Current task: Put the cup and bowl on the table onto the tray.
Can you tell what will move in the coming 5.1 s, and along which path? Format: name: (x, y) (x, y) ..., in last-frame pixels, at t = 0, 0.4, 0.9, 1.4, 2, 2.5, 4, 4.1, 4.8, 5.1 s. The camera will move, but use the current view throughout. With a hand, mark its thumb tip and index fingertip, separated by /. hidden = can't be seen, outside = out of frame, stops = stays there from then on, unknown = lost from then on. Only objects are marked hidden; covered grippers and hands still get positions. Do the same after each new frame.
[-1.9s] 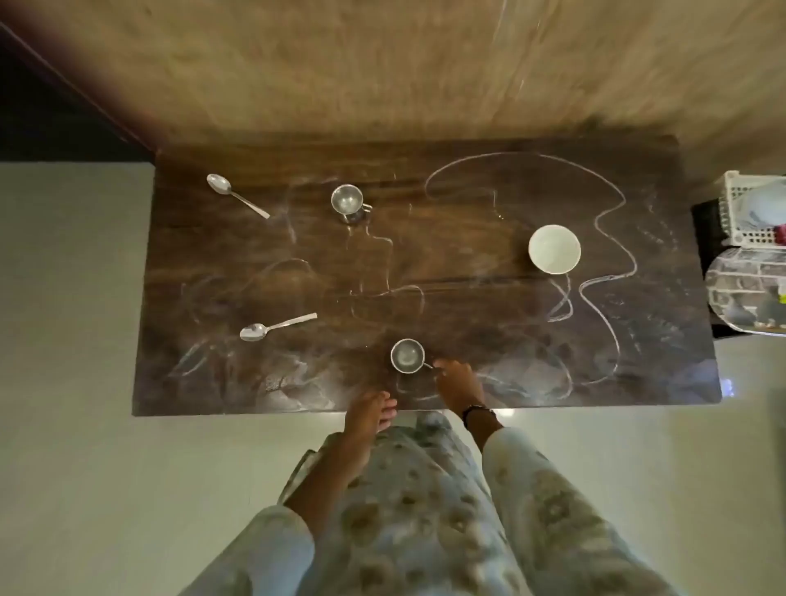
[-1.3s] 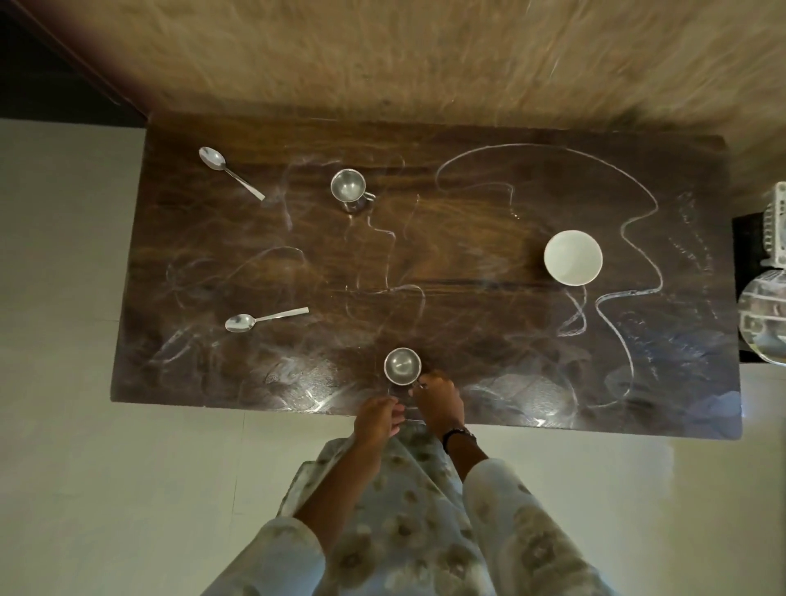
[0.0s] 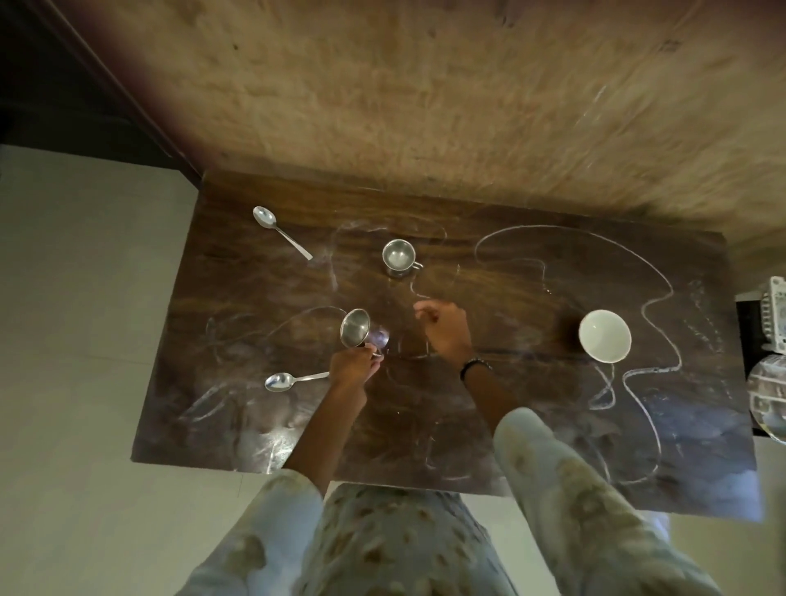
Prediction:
steel cup with handle: (362, 331) (360, 322) (365, 336) (440, 384) (737, 473) outside outside outside outside outside
steel cup with handle: (399, 257) (399, 256) (408, 302) (505, 384) outside outside outside outside stops
left hand: (372, 350)/(375, 347) (367, 345)/(369, 343) (371, 360)/(377, 357) (443, 408)/(452, 411) (747, 511)/(725, 495) outside outside/(783, 395) outside/(783, 395) outside (749, 391)/(756, 386)
right hand: (424, 313)/(415, 307) (422, 277)/(422, 265) (419, 320)/(415, 326) (504, 402)/(504, 403) outside/(773, 521) outside outside outside outside outside

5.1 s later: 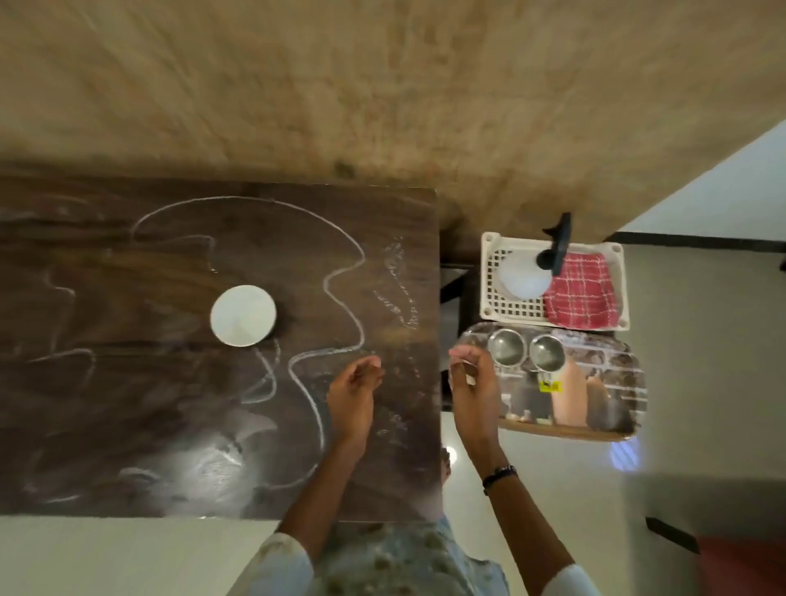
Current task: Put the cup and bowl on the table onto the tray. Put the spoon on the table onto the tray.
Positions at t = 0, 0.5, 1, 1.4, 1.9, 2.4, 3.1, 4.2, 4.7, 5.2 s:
white bowl: (243, 316) (243, 316) (240, 316) (271, 323) (462, 387) (624, 402) (629, 376) (478, 414) hidden hidden
left hand: (376, 366)/(378, 359) (208, 324)/(208, 316) (220, 323)/(222, 310) (247, 327)/(248, 311) (429, 382)/(421, 362) (584, 412)/(575, 380) (599, 411)/(590, 378) (235, 434)/(233, 416) (6, 487)/(7, 469) outside
right hand: (455, 359)/(456, 351) (286, 310)/(291, 302) (269, 319)/(274, 305) (307, 332)/(308, 313) (484, 394)/(486, 370) (623, 423)/(624, 400) (619, 396)/(620, 381) (293, 412)/(292, 395) (73, 439)/(56, 432) outside

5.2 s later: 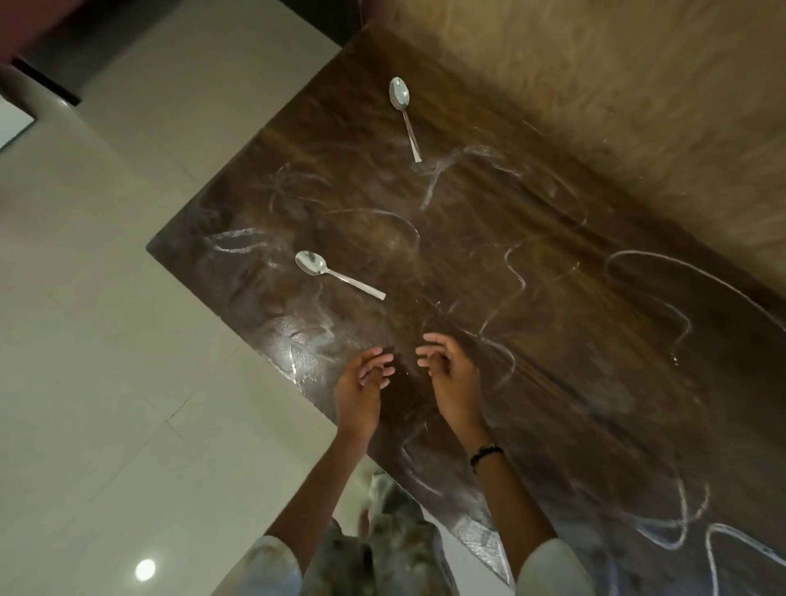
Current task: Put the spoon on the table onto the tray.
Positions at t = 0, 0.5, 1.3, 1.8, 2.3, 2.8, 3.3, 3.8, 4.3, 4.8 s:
steel spoon: (339, 275) (335, 274) (317, 236) (303, 220) (319, 219) (335, 220) (375, 256) hidden hidden hidden
steel spoon: (407, 119) (407, 119) (407, 119) (406, 115) (359, 154) (334, 207) (376, 251) (513, 429) outside outside
left hand: (376, 363)/(382, 350) (330, 306)/(334, 296) (308, 219)/(318, 220) (296, 198)/(309, 202) (313, 198)/(327, 204) (329, 205)/(343, 203) (372, 244)/(389, 245) (515, 424)/(532, 427) outside outside
right hand: (432, 353)/(423, 338) (355, 281)/(350, 267) (319, 233)/(314, 224) (418, 136)/(427, 130) (363, 188)/(353, 183) (338, 232)/(338, 226) (372, 281)/(379, 262) (507, 470)/(517, 451) outside outside

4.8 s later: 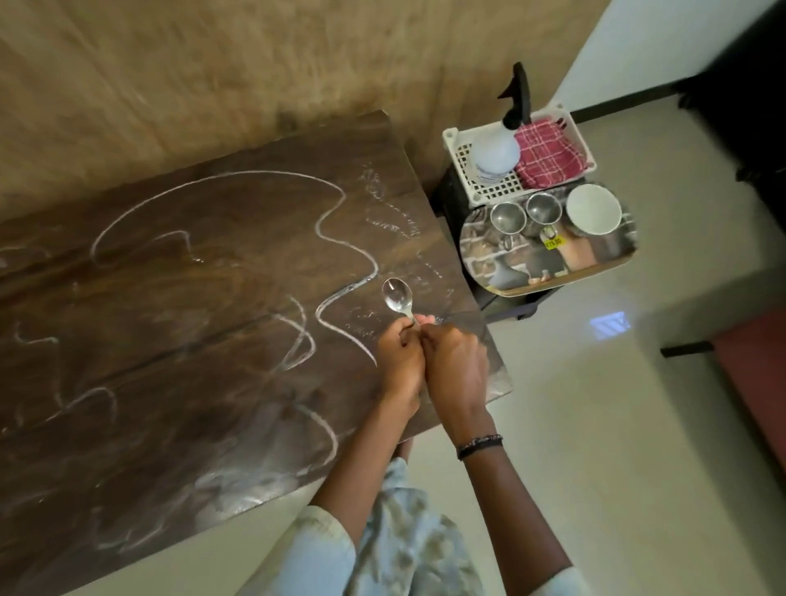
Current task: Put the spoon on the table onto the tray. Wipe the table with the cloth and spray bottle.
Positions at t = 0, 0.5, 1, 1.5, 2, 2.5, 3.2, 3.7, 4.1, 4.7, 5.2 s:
steel spoon: (408, 313) (511, 268) (539, 265) (534, 266) (540, 258) stops
white spray bottle with black nozzle: (500, 141) (500, 141) (500, 141) (500, 141) (500, 141) (500, 141) (496, 147) (491, 144) (485, 134) (380, 376) (336, 527)
red checked cloth: (548, 154) (548, 154) (548, 154) (548, 154) (548, 154) (548, 154) (537, 157) (544, 146) (556, 120) (454, 305) (415, 411)
left hand: (422, 330)/(434, 324) (508, 271)/(512, 268) (523, 255)/(514, 253) (519, 263)/(511, 262) (527, 250)/(514, 256) (529, 142)/(494, 123) (528, 122)/(495, 100) (507, 121)/(493, 97) (509, 98)/(495, 72) (400, 322)/(391, 308) (357, 475)/(359, 457)
right hand: (426, 330)/(420, 343) (540, 285)/(532, 283) (557, 271)/(557, 271) (562, 261)/(553, 265) (579, 253)/(566, 241) (566, 135)/(567, 129) (546, 151)/(558, 137) (544, 139)/(545, 129) (561, 106)/(546, 110) (458, 292)/(449, 287) (414, 402)/(411, 389)

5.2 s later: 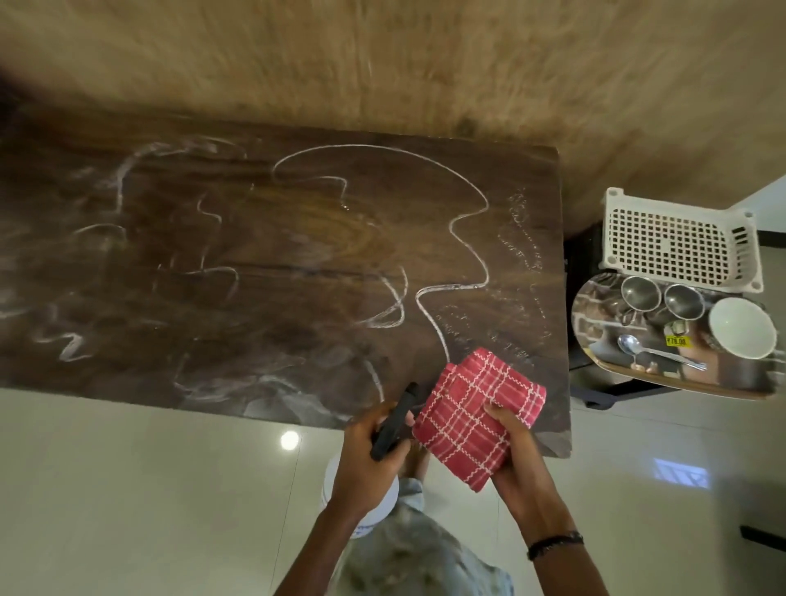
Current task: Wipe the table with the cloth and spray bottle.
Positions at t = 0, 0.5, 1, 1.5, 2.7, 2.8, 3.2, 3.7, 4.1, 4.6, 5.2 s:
white spray bottle with black nozzle: (366, 473) (287, 572) (236, 572) (204, 521) (393, 519) (413, 525) (437, 522) (405, 518) (446, 505) (398, 488) (404, 473)
red checked cloth: (478, 417) (428, 513) (365, 509) (341, 468) (553, 525) (570, 530) (589, 524) (583, 508) (589, 502) (529, 415) (516, 396)
left hand: (410, 437)/(416, 424) (323, 530)/(333, 522) (272, 532)/(278, 526) (245, 482)/(253, 478) (453, 489)/(447, 507) (475, 491)/(468, 511) (494, 483)/(491, 501) (454, 473)/(455, 492) (501, 468)/(497, 486) (447, 430)/(445, 438) (455, 414)/(449, 422)
right hand: (484, 407)/(483, 396) (430, 509)/(433, 486) (363, 505)/(368, 485) (337, 462)/(348, 447) (556, 520)/(564, 506) (574, 524)/(581, 511) (593, 518)/(596, 504) (588, 501)/(590, 491) (593, 493)/(596, 484) (490, 431)/(506, 394) (482, 411)/(492, 374)

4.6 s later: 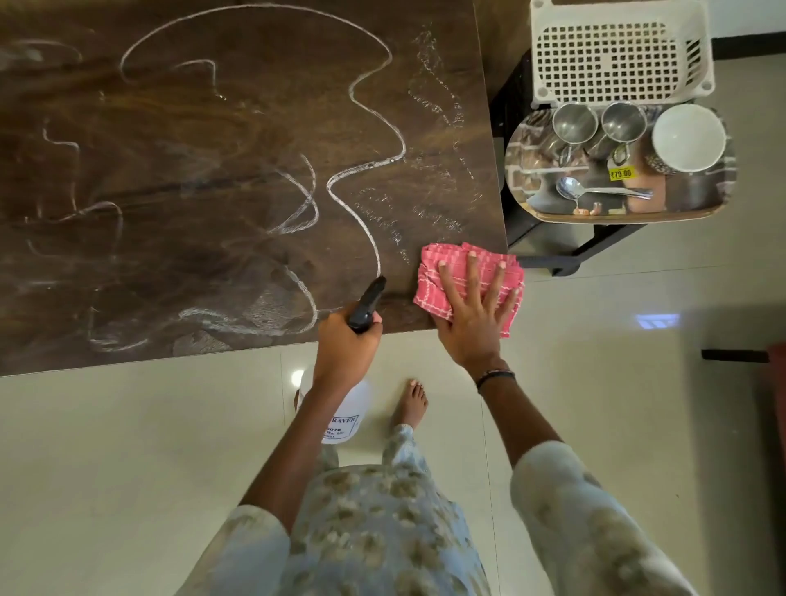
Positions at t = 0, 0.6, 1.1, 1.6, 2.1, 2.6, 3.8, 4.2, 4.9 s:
white spray bottle with black nozzle: (339, 383) (343, 367) (361, 363) (379, 315) (376, 297) (344, 303) (336, 249) (357, 235) (392, 209)
red checked cloth: (469, 286) (454, 270) (469, 268) (481, 273) (481, 271) (481, 270) (415, 215) (452, 183) (471, 207)
left hand: (375, 316)/(376, 325) (380, 299)/(379, 308) (394, 294)/(394, 305) (427, 264)/(423, 278) (426, 252)/(426, 259) (386, 260)/(384, 269) (372, 201)/(372, 202) (391, 177)/(389, 189) (437, 165)/(433, 176)
right hand: (430, 310)/(443, 270) (420, 293)/(424, 252) (440, 292)/(443, 250) (459, 305)/(460, 266) (453, 305)/(459, 261) (453, 300)/(458, 263) (395, 251)/(379, 209) (432, 215)/(425, 169) (450, 238)/(440, 207)

